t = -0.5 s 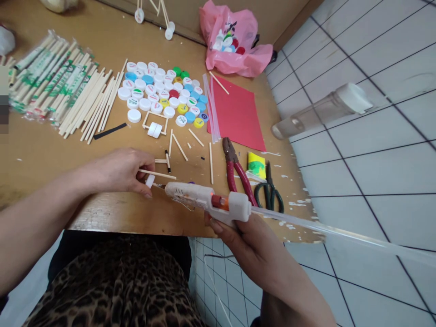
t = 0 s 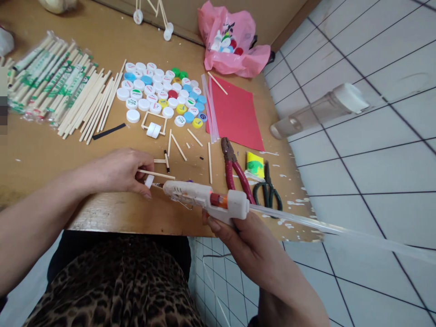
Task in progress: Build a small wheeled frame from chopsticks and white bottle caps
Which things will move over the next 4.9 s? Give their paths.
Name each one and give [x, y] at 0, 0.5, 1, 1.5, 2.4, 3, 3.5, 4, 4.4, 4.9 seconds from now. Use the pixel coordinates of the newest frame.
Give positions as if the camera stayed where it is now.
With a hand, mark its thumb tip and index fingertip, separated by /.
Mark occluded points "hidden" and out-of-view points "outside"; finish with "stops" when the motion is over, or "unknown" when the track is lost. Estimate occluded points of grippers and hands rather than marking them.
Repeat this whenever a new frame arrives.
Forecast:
chopstick axle with two white cap wheels: [160, 188] [160, 188] [162, 187] [159, 184] [159, 184] [157, 185] [148, 186] stops
cut wooden chopstick: [155, 174] [155, 174] [154, 173] [152, 170] [152, 171] [151, 171] [140, 171] [159, 167] stops
white hot glue gun: [208, 200] [208, 201] [235, 197] [227, 186] [214, 191] [211, 193] stops
left hand: [148, 192]/[145, 181] [146, 192]/[145, 181] [147, 190]/[143, 179] [145, 188]/[141, 177] [144, 187]/[141, 177] [145, 186]/[142, 176] [135, 187]/[133, 177] stops
right hand: [207, 213]/[204, 217] [207, 213]/[202, 219] [231, 207]/[233, 224] [224, 186]/[222, 199] [221, 196]/[223, 204] [154, 176]/[155, 174] [141, 171]/[144, 174] [178, 152]/[171, 162] stops

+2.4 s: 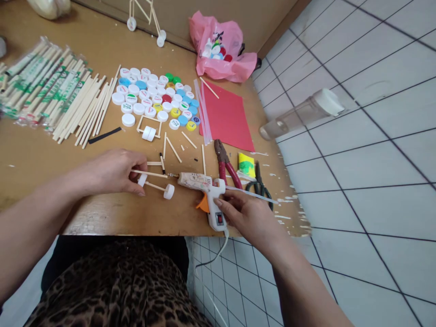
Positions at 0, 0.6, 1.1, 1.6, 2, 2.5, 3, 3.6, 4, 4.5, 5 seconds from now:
chopstick axle with two white cap wheels: [155, 186] [153, 187] [144, 188] stops
cut wooden chopstick: [149, 174] [147, 174] [136, 174] [155, 169] [153, 169] [153, 169] [153, 170] [152, 168] [140, 179] stops
left hand: [141, 189]/[137, 179] [141, 188]/[139, 178] [132, 189]/[129, 179] stops
right hand: [215, 195]/[217, 204] [150, 178]/[151, 176] [138, 173]/[140, 176] [173, 155]/[167, 164] [172, 157]/[168, 166] [172, 158]/[167, 167] [171, 158]/[166, 166] [167, 160]/[158, 164] [139, 173]/[139, 176] [137, 178]/[139, 181] [138, 178]/[138, 181]

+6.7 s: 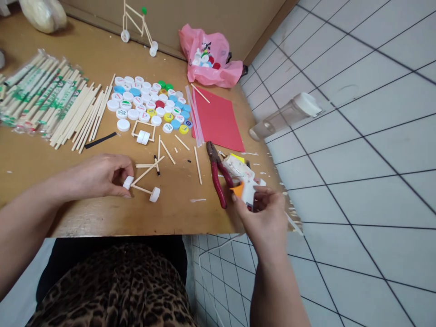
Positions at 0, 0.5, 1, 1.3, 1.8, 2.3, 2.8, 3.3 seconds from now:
cut wooden chopstick: [198, 166] [198, 166] [198, 166] [194, 164] [188, 173] stops
white hot glue gun: [242, 176] [236, 164] [237, 169] [237, 169] [237, 169] [237, 169] [238, 169] [257, 179]
right hand: [230, 192]/[252, 190] [225, 175]/[244, 173] [210, 180]/[211, 174] [199, 176]/[194, 164] [200, 186]/[201, 172] [249, 179]/[259, 185] [227, 179]/[244, 177] [239, 212]/[234, 202]

